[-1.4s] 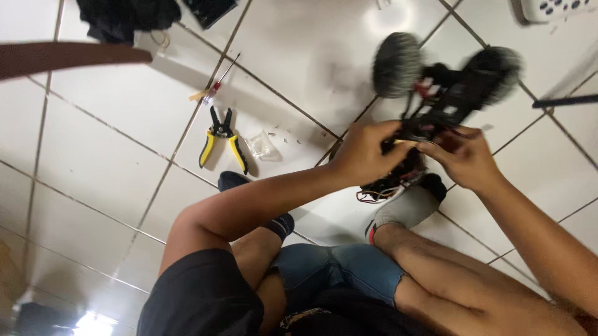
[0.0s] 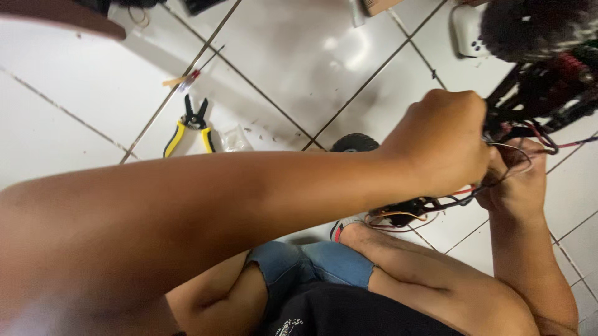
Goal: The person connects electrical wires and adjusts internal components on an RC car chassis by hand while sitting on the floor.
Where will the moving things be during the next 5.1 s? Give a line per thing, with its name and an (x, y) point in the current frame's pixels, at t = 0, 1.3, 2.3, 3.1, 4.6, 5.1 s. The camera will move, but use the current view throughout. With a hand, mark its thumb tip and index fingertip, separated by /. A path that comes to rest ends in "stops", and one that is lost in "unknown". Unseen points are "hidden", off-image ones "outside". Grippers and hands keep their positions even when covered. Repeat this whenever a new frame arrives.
black RC car chassis: (491, 131) (472, 128) (482, 153) (409, 149) (376, 134) (375, 134)
flat yellow strip: (489, 140) (466, 136) hidden (400, 154) (371, 139) (371, 139)
left hand: (484, 154)/(463, 141) (470, 140)/(454, 134) (496, 168)/(482, 154) (412, 158)/(413, 149) (372, 138)/(373, 132) (372, 139)/(374, 131)
right hand: (482, 145)/(486, 158) (465, 147)/(462, 140) (467, 169)/(468, 138) (409, 164)/(409, 155) (380, 142)/(373, 133) (378, 142)/(371, 136)

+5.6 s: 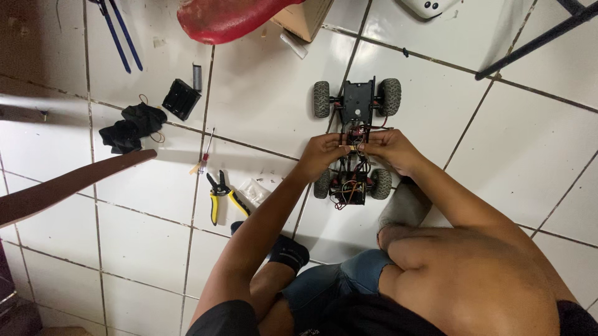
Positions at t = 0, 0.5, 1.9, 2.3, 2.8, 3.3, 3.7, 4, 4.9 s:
left hand: (349, 148)/(352, 141) (349, 149)/(352, 142) (348, 149)/(352, 142) (347, 150)/(352, 138) (345, 149)/(337, 148) (333, 151)/(327, 151) (324, 143)/(321, 139) (352, 150)/(355, 143) (353, 157)/(351, 150)
right hand: (362, 147)/(357, 143) (362, 147)/(358, 146) (370, 135)/(365, 140) (364, 144)/(363, 144) (359, 146)/(360, 142) (357, 148)/(357, 147) stops

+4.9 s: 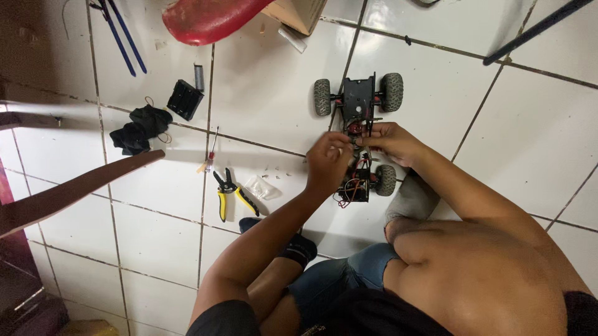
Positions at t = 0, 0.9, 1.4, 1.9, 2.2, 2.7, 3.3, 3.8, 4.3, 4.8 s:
left hand: (354, 149)/(352, 142) (382, 203)/(392, 195) (372, 190)/(374, 174) (356, 183)/(358, 173) (341, 148)/(338, 139) (345, 145)/(343, 140) stops

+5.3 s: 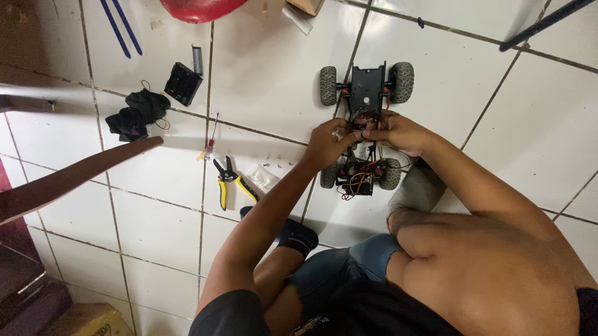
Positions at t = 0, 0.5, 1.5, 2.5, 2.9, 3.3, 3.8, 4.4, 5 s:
left hand: (358, 135)/(351, 131) (363, 134)/(354, 130) (362, 131)/(358, 131) (371, 131)/(360, 132) (370, 133)/(356, 134) (360, 131)/(359, 131) stops
right hand: (365, 133)/(360, 123) (366, 128)/(361, 122) (383, 120)/(385, 111) (381, 127)/(378, 116) (375, 134)/(379, 115) (369, 129)/(368, 124) stops

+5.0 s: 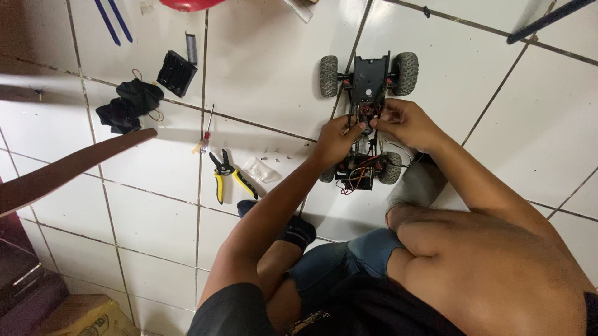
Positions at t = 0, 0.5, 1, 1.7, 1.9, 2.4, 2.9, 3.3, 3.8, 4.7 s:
right hand: (373, 125)/(372, 116) (374, 124)/(371, 108) (379, 123)/(373, 107) (382, 116)/(372, 102) (382, 123)/(373, 100) (375, 128)/(371, 104) (374, 129)/(370, 107) (375, 128)/(369, 107) (376, 127)/(370, 108) (374, 120)/(369, 108)

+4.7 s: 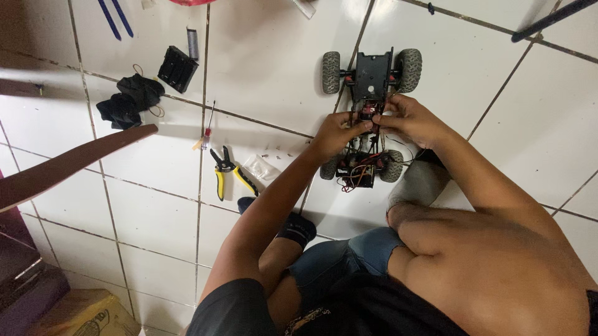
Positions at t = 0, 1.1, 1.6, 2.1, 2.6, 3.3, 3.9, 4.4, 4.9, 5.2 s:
small motor with red end and wires: (368, 111) (368, 111) (368, 112) (368, 112) (366, 112) (367, 113) (366, 114) (367, 115) (366, 112) (349, 118)
left hand: (369, 125)/(369, 124) (368, 126)/(368, 124) (368, 126)/(368, 123) (365, 126)/(366, 125) (321, 116)/(314, 111) (355, 128)/(356, 119) (367, 133)/(357, 123) (374, 130)/(360, 120) (374, 127)/(363, 112) (356, 132)/(353, 116)
right hand: (375, 117)/(370, 106) (375, 118)/(371, 104) (375, 119)/(370, 105) (372, 120)/(369, 105) (371, 119)/(370, 107) (371, 122)/(371, 98) (371, 122)/(371, 102) (382, 107)/(374, 112) (381, 107)/(368, 106) (377, 111)/(366, 106)

